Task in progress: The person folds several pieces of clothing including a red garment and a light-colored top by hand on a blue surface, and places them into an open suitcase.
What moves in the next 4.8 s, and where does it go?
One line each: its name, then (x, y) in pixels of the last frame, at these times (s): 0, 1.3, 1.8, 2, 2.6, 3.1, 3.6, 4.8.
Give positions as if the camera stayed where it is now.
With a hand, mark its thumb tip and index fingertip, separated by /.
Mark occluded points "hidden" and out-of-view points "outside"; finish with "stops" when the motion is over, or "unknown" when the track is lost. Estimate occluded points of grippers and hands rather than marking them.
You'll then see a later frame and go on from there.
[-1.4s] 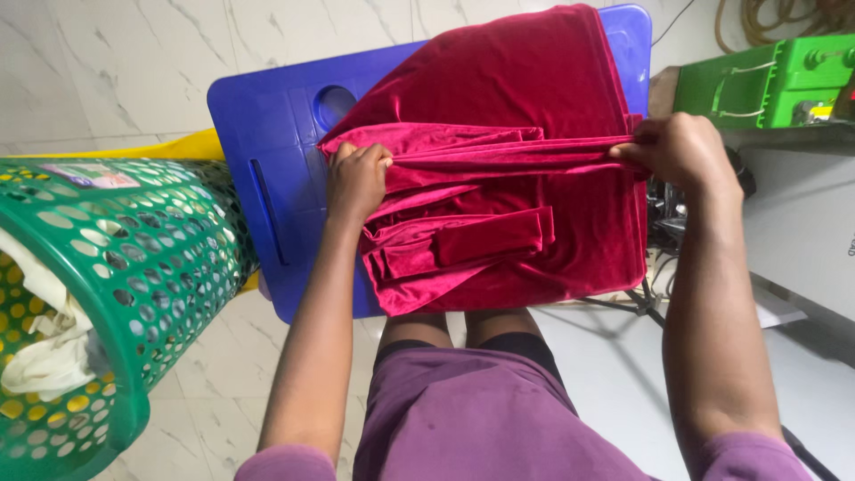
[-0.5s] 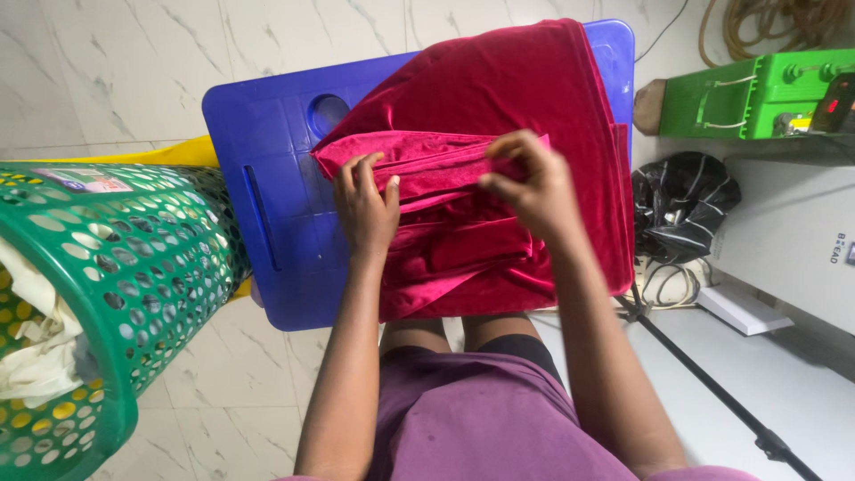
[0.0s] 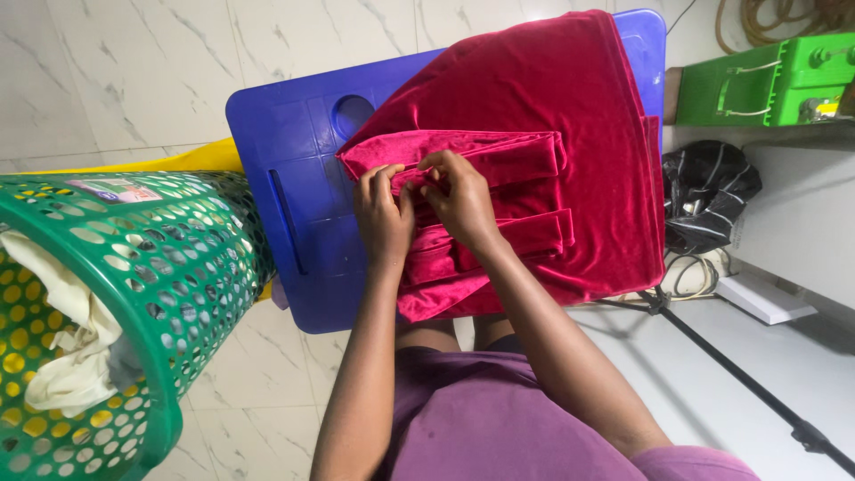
red velvet garment: (514, 174) (555, 177) (529, 207) (529, 210) (551, 240) (556, 232) (551, 211) (532, 134)
left hand: (407, 186)/(399, 169) (468, 274)/(463, 267) (455, 339)/(465, 324) (457, 334)/(458, 325) (458, 339)/(462, 333) (459, 334)/(461, 328) (456, 312)/(462, 307) (417, 111)/(385, 68)
right hand: (424, 191)/(427, 167) (542, 289)/(530, 302) (533, 344)/(545, 312) (531, 343)/(544, 317) (522, 369)/(540, 345) (634, 329)/(632, 330) (706, 283)/(692, 289) (521, 106)/(518, 59)

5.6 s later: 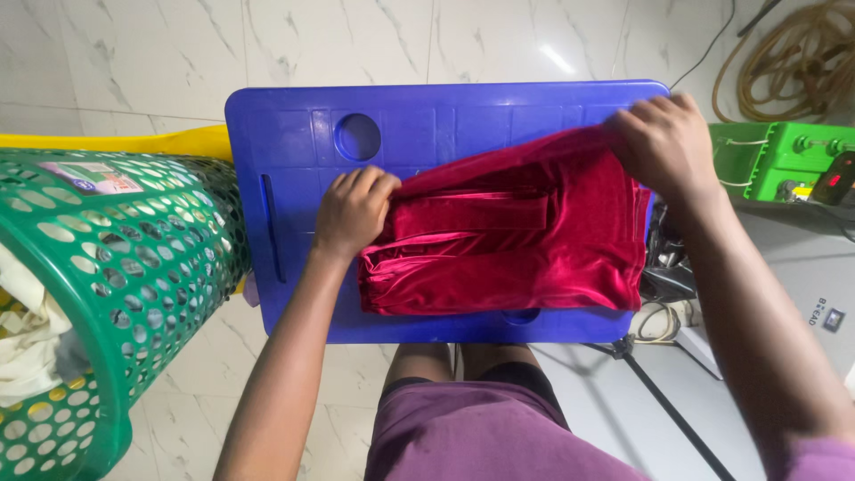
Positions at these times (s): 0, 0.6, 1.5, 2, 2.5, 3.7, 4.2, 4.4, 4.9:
red velvet garment: (508, 227) (515, 247) (502, 245) (501, 252) (496, 297) (506, 283) (504, 294) (483, 322) (471, 367)
left hand: (391, 192)/(393, 186) (398, 259)/(402, 253) (418, 331)/(447, 314) (389, 309)/(402, 289) (372, 353)/(387, 327) (422, 300)/(400, 266) (385, 348)/(355, 318) (381, 381)/(382, 360) (452, 360)/(462, 383)
right hand: (609, 137)/(616, 131) (644, 226)/(639, 224) (543, 321)/(550, 276) (602, 313)/(579, 286) (642, 320)/(629, 306) (591, 269)/(610, 235) (407, 390)/(399, 353) (413, 363)/(405, 343) (399, 443)/(398, 402)

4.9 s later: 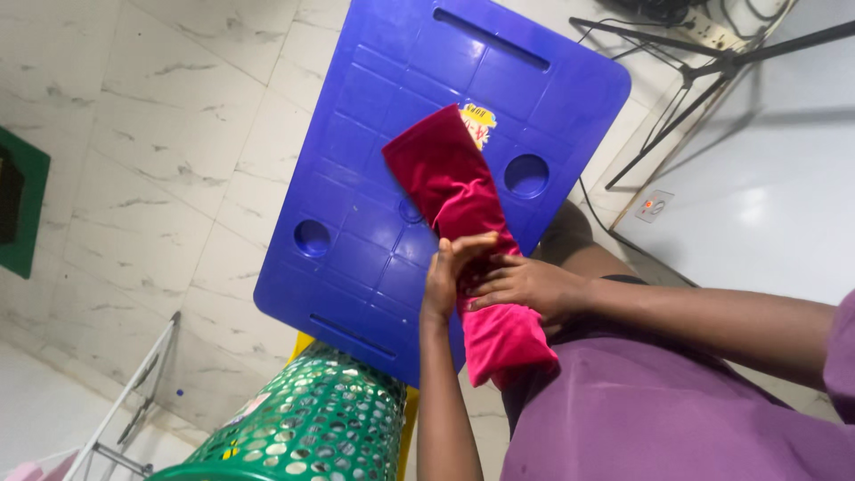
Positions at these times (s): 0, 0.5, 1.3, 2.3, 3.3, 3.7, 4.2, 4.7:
red velvet garment: (468, 227) (445, 186) (428, 169) outside outside outside hidden hidden
left hand: (439, 240)/(487, 243) (424, 203)/(436, 192) (422, 168)/(411, 137) outside outside unknown
right hand: (512, 327)/(471, 306) (444, 170)/(444, 142) (466, 168)/(459, 107) outside unknown

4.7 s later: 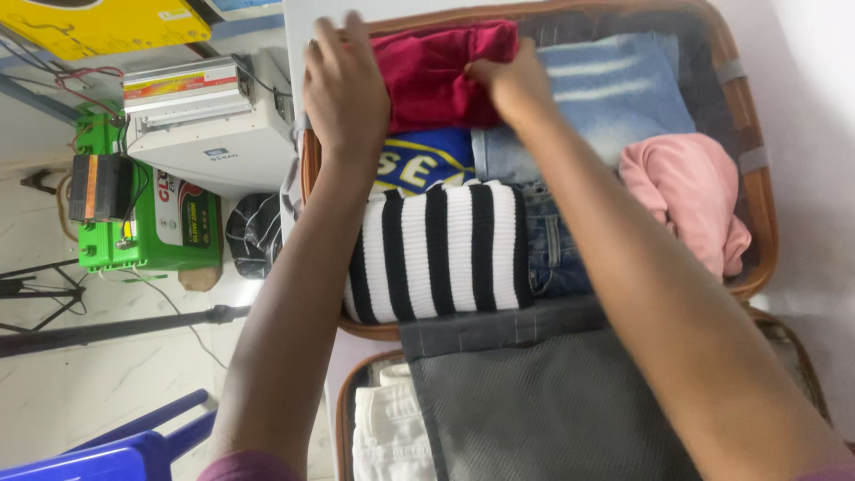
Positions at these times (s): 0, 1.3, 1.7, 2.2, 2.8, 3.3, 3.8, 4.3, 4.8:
red velvet garment: (430, 77) (386, 134) (386, 134) (386, 134) (386, 134) hidden hidden hidden hidden
left hand: (364, 50)/(343, 13) (411, 129)/(378, 99) (495, 371)/(485, 324) outside outside outside outside outside outside
right hand: (471, 66)/(507, 44) (467, 130)/(468, 85) (517, 357)/(505, 304) outside outside outside outside outside outside

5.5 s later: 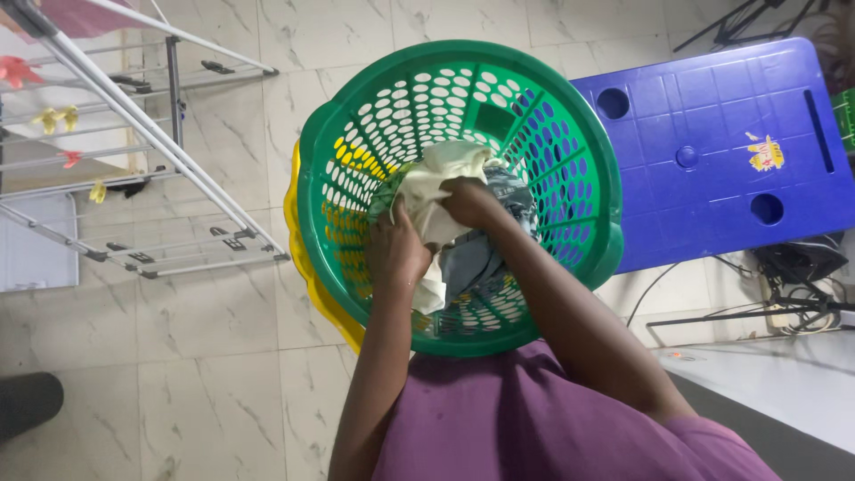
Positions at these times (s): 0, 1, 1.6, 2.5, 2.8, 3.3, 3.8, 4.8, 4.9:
cream satin top: (438, 194) (626, 190) (782, 204) (762, 157) (755, 142) (779, 160) (761, 157) (789, 182) (787, 168)
left hand: (436, 247)/(397, 196) (552, 216)/(518, 180) outside (810, 192)/(779, 172) (835, 198)/(803, 183) outside outside/(854, 120) outside outside
right hand: (439, 200)/(440, 189) outside outside outside outside outside outside outside outside

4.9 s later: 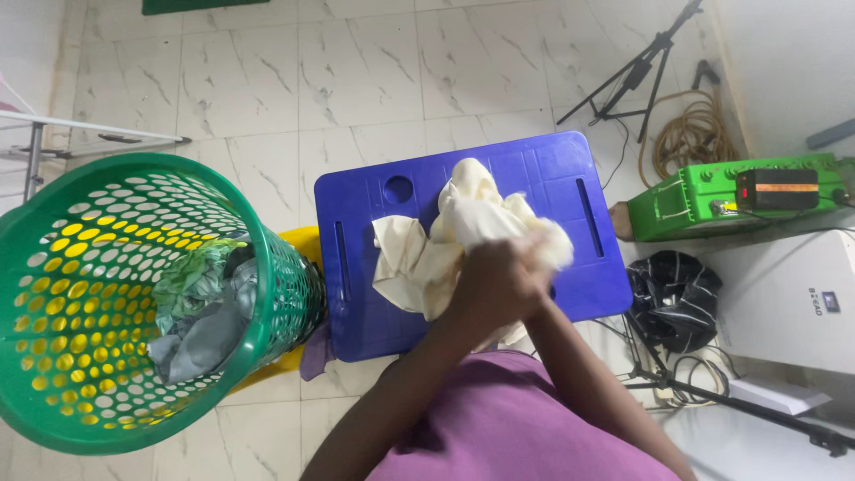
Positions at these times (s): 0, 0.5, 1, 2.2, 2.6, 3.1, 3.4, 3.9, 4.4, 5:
cream satin top: (468, 240) (472, 240) (466, 248) (495, 221) (559, 237) (553, 244) (571, 251) (619, 233) (572, 189) (534, 200)
left hand: (542, 265)/(540, 241) (524, 285)/(520, 272) (525, 297)/(528, 285) (479, 240)/(466, 222) (412, 241)/(401, 239) (559, 230)/(531, 230) (573, 285)/(567, 253) (429, 190)/(417, 182) (460, 132)/(459, 125) (499, 224)/(495, 219)
right hand: (480, 241)/(479, 236) (457, 198)/(447, 190) (444, 194)/(432, 183) (500, 231)/(491, 236) (790, 227)/(761, 207) (543, 268)/(536, 265) (560, 265)/(563, 260) (583, 257)/(575, 252) (596, 228)/(592, 228) (507, 226)/(489, 236)

